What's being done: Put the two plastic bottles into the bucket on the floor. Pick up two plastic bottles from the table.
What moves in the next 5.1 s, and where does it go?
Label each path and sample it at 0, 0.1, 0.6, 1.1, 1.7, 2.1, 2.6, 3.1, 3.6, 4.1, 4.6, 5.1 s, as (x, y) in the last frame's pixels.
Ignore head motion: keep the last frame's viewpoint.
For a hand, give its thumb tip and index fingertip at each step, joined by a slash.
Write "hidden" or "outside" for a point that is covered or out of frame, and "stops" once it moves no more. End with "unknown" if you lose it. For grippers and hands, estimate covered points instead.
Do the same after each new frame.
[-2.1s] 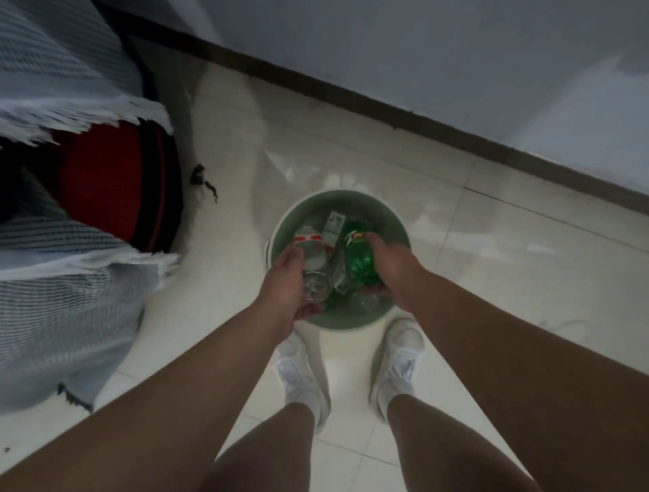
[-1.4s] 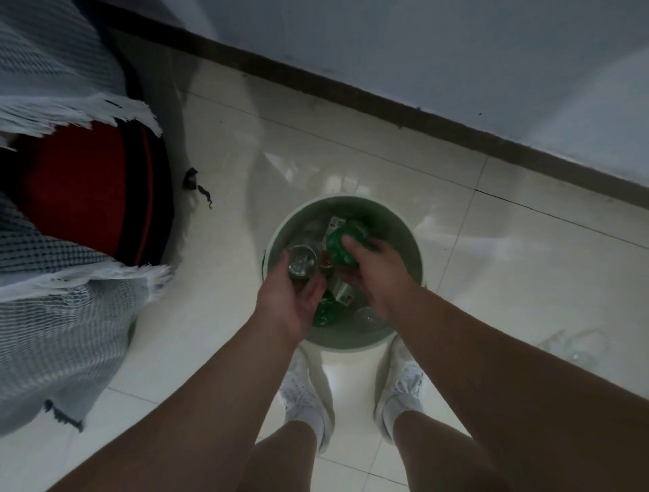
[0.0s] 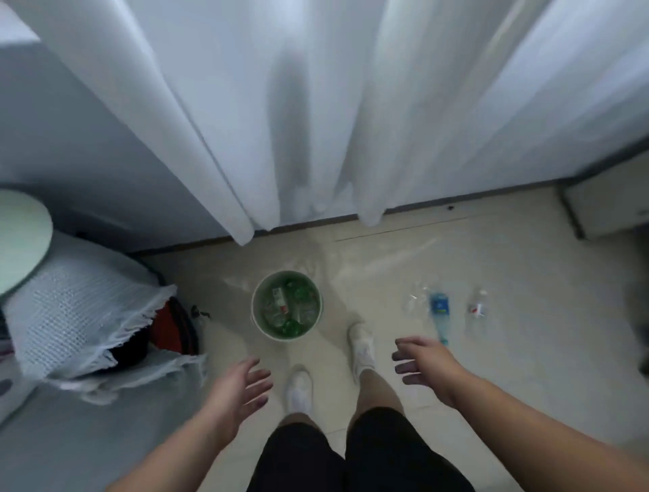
left hand: (254, 363)/(261, 360) (261, 366)/(267, 370) (412, 406)/(410, 407) (570, 445)/(566, 451) outside outside outside outside outside outside outside outside
right hand: (401, 350)/(396, 347) (438, 377)/(430, 373) outside outside outside outside outside outside outside outside outside outside

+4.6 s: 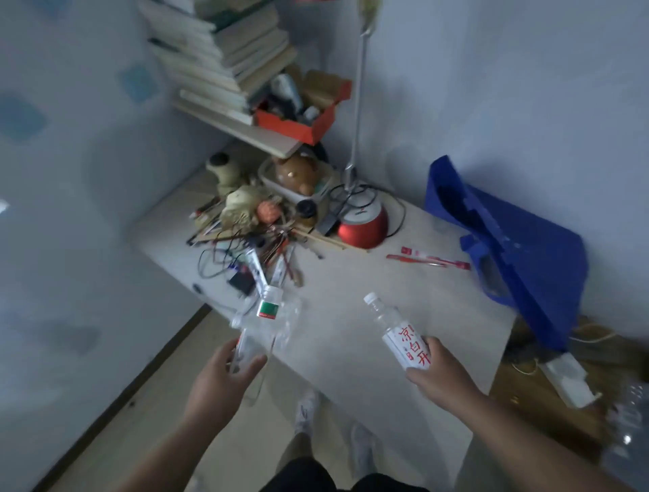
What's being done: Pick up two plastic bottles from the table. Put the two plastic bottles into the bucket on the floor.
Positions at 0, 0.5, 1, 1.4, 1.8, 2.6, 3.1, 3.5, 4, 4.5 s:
clear bottle with green neck band: (258, 331) outside outside outside outside hidden hidden outside outside outside
clear bottle with white label and red characters: (404, 340) (306, 436) outside outside outside outside outside outside outside outside
left hand: (266, 358)/(246, 342) outside outside outside outside unknown
right hand: (409, 374)/(415, 352) (325, 463)/(311, 432) outside outside outside outside outside outside outside outside

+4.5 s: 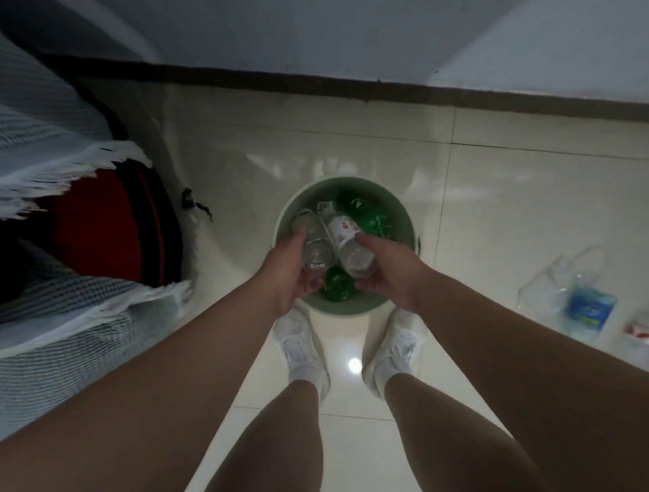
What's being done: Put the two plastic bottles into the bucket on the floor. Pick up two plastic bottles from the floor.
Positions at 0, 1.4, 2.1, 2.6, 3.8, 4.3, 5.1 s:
clear bottle with green neck band: (314, 243) (319, 214) stops
clear bottle with white label and red characters: (348, 241) (366, 205) stops
left hand: (303, 226)/(314, 238) (313, 219)/(319, 232) (277, 465)/(293, 462) unknown
right hand: (351, 238)/(356, 246) (376, 217)/(375, 223) outside unknown

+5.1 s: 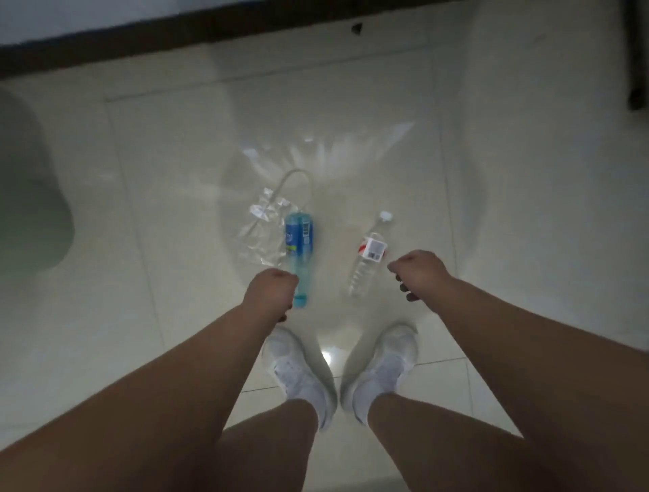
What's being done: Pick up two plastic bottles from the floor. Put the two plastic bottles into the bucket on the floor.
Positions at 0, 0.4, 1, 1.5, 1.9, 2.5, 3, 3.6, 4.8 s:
blue plastic bottle: (299, 254) (302, 253) (203, 393) hidden hidden hidden hidden outside outside
clear bottle with red and white barcode label: (370, 254) (367, 254) (426, 391) hidden hidden hidden hidden outside outside
left hand: (295, 278)/(296, 284) (317, 246)/(293, 239) (202, 399)/(188, 370) unknown
right hand: (389, 267)/(395, 276) (347, 259)/(376, 259) (392, 422)/(404, 387) unknown

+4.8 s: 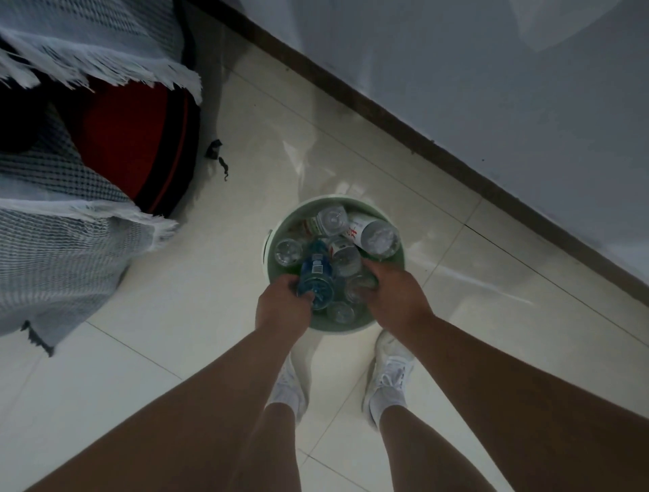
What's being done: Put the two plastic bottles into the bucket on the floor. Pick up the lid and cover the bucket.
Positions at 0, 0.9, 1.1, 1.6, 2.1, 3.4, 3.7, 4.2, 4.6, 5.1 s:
left hand: (312, 291)/(304, 279) (280, 338)/(272, 314) (191, 483)/(206, 458) unknown
right hand: (355, 285)/(354, 266) (398, 337)/(405, 346) (474, 450)/(482, 482) unknown

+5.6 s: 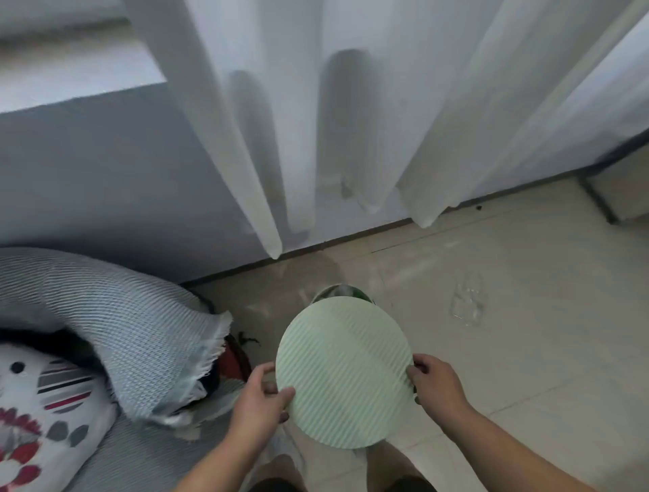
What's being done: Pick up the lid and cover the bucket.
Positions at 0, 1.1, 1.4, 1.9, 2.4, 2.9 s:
round pale green lid: (345, 371) (346, 319) stops
left hand: (290, 389)/(283, 372) (317, 320)/(310, 305) (317, 318)/(314, 303) (318, 314)/(313, 304) (320, 314)/(315, 302) (319, 315)/(317, 310)
right hand: (410, 369)/(399, 365) (379, 322)/(378, 325) (379, 317)/(380, 328) (375, 317)/(376, 317) stops

